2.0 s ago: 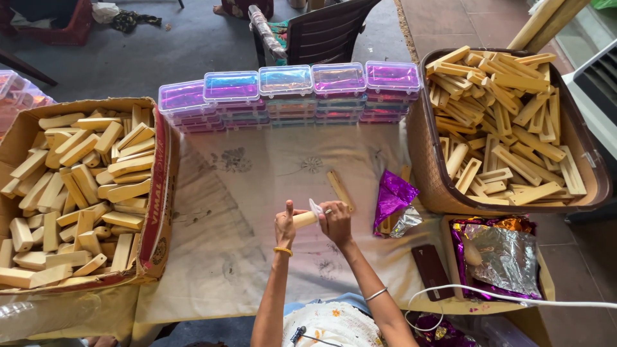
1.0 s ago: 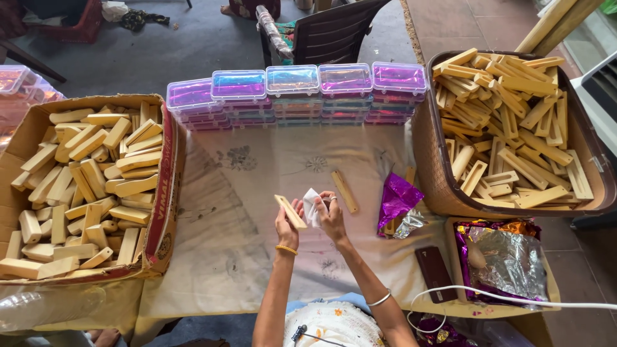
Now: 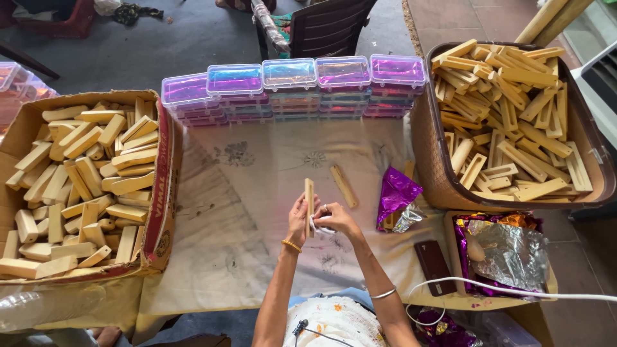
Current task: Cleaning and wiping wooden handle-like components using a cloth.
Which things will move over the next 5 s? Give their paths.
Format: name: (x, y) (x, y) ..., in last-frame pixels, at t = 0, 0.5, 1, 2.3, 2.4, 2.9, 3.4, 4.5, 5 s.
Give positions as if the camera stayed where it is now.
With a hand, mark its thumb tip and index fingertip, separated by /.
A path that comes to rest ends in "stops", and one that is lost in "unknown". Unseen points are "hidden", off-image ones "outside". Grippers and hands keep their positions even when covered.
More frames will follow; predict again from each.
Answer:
slotted wooden handle: (309, 206) (313, 217) (310, 225) (317, 200) (323, 197) (312, 214) (312, 211) (288, 203) (294, 209)
white wiping cloth: (319, 227) (336, 193) (319, 203) (330, 200) (301, 206) (330, 212) (325, 203) (304, 211) (313, 219)
left hand: (305, 200)/(309, 191) (317, 218)/(316, 203) (322, 226)/(323, 210) (300, 199)/(314, 202) (286, 202)/(306, 197) (290, 200)/(303, 215) (293, 201)/(314, 208) (289, 204)/(281, 196) (283, 202)/(295, 194)
right hand: (314, 224)/(314, 222) (334, 192)/(338, 190) (322, 202)/(318, 193) (329, 204)/(333, 186) (304, 214)/(303, 197) (329, 198)/(329, 204) (322, 197)/(318, 201) (296, 222)/(302, 206) (314, 221)/(311, 213)

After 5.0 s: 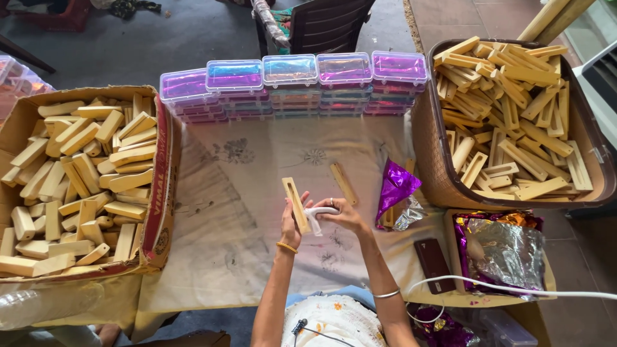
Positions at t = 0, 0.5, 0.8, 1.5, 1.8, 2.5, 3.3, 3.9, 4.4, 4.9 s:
slotted wooden handle: (296, 205) (321, 211) (305, 202) (305, 203) (297, 209) (310, 214) (276, 205) stops
slotted wooden handle: (343, 183) (343, 183) (343, 183) (343, 183) (343, 183) (343, 183) (343, 186) (305, 209) (292, 203) (297, 203)
white wiping cloth: (316, 216) (333, 196) (318, 218) (317, 219) (315, 201) (314, 199) (340, 198) (320, 206) (326, 200) (318, 203)
left hand: (286, 198)/(298, 191) (317, 207)/(322, 198) (301, 202)/(303, 193) (299, 202)/(304, 197) (285, 203)/(297, 197) (315, 209)/(315, 216) (289, 217)/(275, 203) (313, 214)/(315, 214) (300, 207)/(301, 206) (286, 202)/(303, 213)
right hand: (317, 218)/(314, 210) (327, 191)/(334, 187) (316, 218)/(317, 212) (315, 218)/(315, 212) (316, 199)/(322, 195) (317, 198)/(319, 189) (338, 202)/(350, 190) (317, 209)/(319, 210) (315, 202)/(329, 191) (321, 202)/(319, 196)

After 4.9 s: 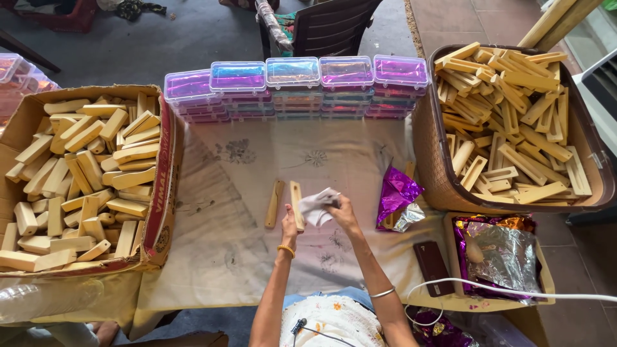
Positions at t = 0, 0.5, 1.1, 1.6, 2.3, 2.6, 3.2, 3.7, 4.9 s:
slotted wooden handle: (297, 205) (303, 203) (312, 202) (312, 204) (313, 207) (319, 211) (301, 204) (305, 213) (293, 198)
white wiping cloth: (318, 205) (309, 211) (317, 209) (317, 224) (316, 222) (326, 199) (322, 195) (314, 195) (294, 212)
left hand: (287, 204)/(303, 215) (286, 203)/(307, 205) (301, 205)/(314, 210) (303, 207)/(311, 209) (303, 209)/(315, 211) (310, 211)/(321, 213) (282, 203)/(307, 203) (280, 205)/(303, 207) (257, 207)/(287, 194)
right hand: (321, 205)/(319, 198) (303, 224)/(305, 200) (315, 204)/(322, 200) (314, 220)/(314, 216) (315, 214)/(319, 207) (323, 192)/(331, 191) (322, 194)/(328, 191) (310, 205)/(308, 193) (289, 233)/(287, 212)

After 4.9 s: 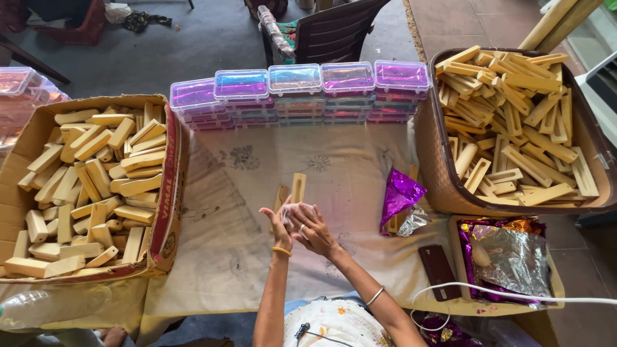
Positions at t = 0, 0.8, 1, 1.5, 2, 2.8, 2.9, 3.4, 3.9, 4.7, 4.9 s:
slotted wooden handle: (296, 200) (291, 203) (304, 207) (320, 220) (324, 220) (312, 218) (313, 217) (320, 214) (315, 205) (317, 201) (311, 212)
white wiping cloth: (297, 214) (339, 198) (324, 191) (324, 211) (336, 204) (323, 209) (326, 207) (321, 215) (337, 204) (313, 201) (324, 195)
left hand: (260, 209)/(290, 196) (299, 212)/(290, 205) (297, 208)/(309, 210) (325, 224)/(314, 229) (325, 224)/(326, 228) (296, 206)/(305, 218) (293, 204)/(307, 218) (306, 206)/(308, 218) (303, 204)/(302, 195) (302, 206)/(311, 219) (296, 203)/(309, 213)
right hand: (292, 235)/(290, 214) (349, 193)/(352, 193) (332, 198)/(332, 195) (323, 207)/(323, 203) (348, 198)/(342, 200) (326, 211)/(325, 200) (320, 217)/(321, 203) (310, 227)/(312, 210) (346, 197)/(333, 201) (311, 216)/(307, 199) (322, 207)/(318, 192)

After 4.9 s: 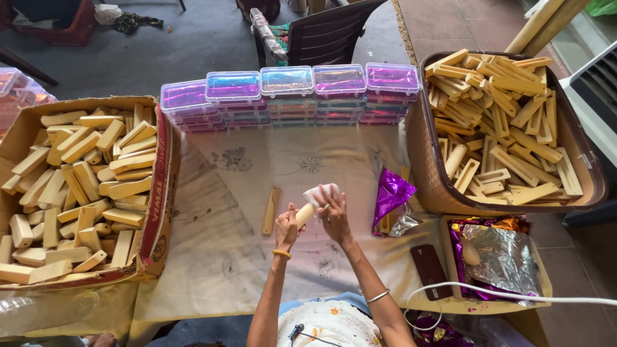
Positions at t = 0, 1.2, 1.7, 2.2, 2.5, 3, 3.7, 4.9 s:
slotted wooden handle: (307, 212) (318, 219) stops
white wiping cloth: (319, 195) (341, 205) (313, 216) (332, 216) (303, 220) (306, 219) (336, 217) (304, 220)
left hand: (292, 203)/(305, 213) (311, 222)/(310, 214) (301, 219)/(300, 218) (297, 222)/(300, 221) (294, 223)/(294, 217) (297, 221)/(297, 217) (294, 222)/(299, 222) (291, 220)/(294, 222)
right hand: (318, 207)/(313, 191) (349, 198)/(349, 198) (320, 223)/(317, 213) (337, 221)/(336, 215) (307, 230)/(301, 223) (309, 230)/(308, 222) (324, 223)/(333, 202) (301, 235)/(295, 217)

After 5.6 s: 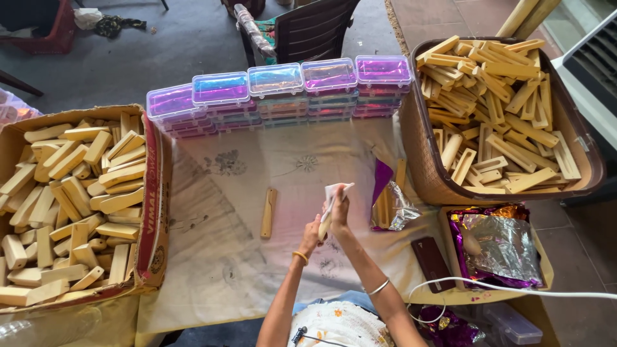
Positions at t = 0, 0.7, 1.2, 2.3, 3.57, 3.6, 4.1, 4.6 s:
slotted wooden handle: (327, 220) (327, 219) (325, 202) (332, 206) (305, 213) (305, 213) (293, 225) (306, 229)
white wiping cloth: (334, 198) (335, 199) (328, 199) (326, 222) (322, 217) (322, 218) (306, 231) (327, 217)
left hand: (318, 215)/(326, 229) (317, 223)/(323, 239) (316, 216)/(316, 220) (319, 223)/(319, 238) (291, 209)/(289, 203) (290, 209)/(287, 204) (281, 207)/(283, 219) (286, 221)/(291, 235)
right hand: (340, 186)/(334, 191) (349, 181)/(339, 194) (315, 194)/(317, 200) (328, 196)/(328, 195) (314, 221)/(315, 210) (315, 221)/(316, 211) (300, 244)/(306, 236) (324, 202)/(325, 215)

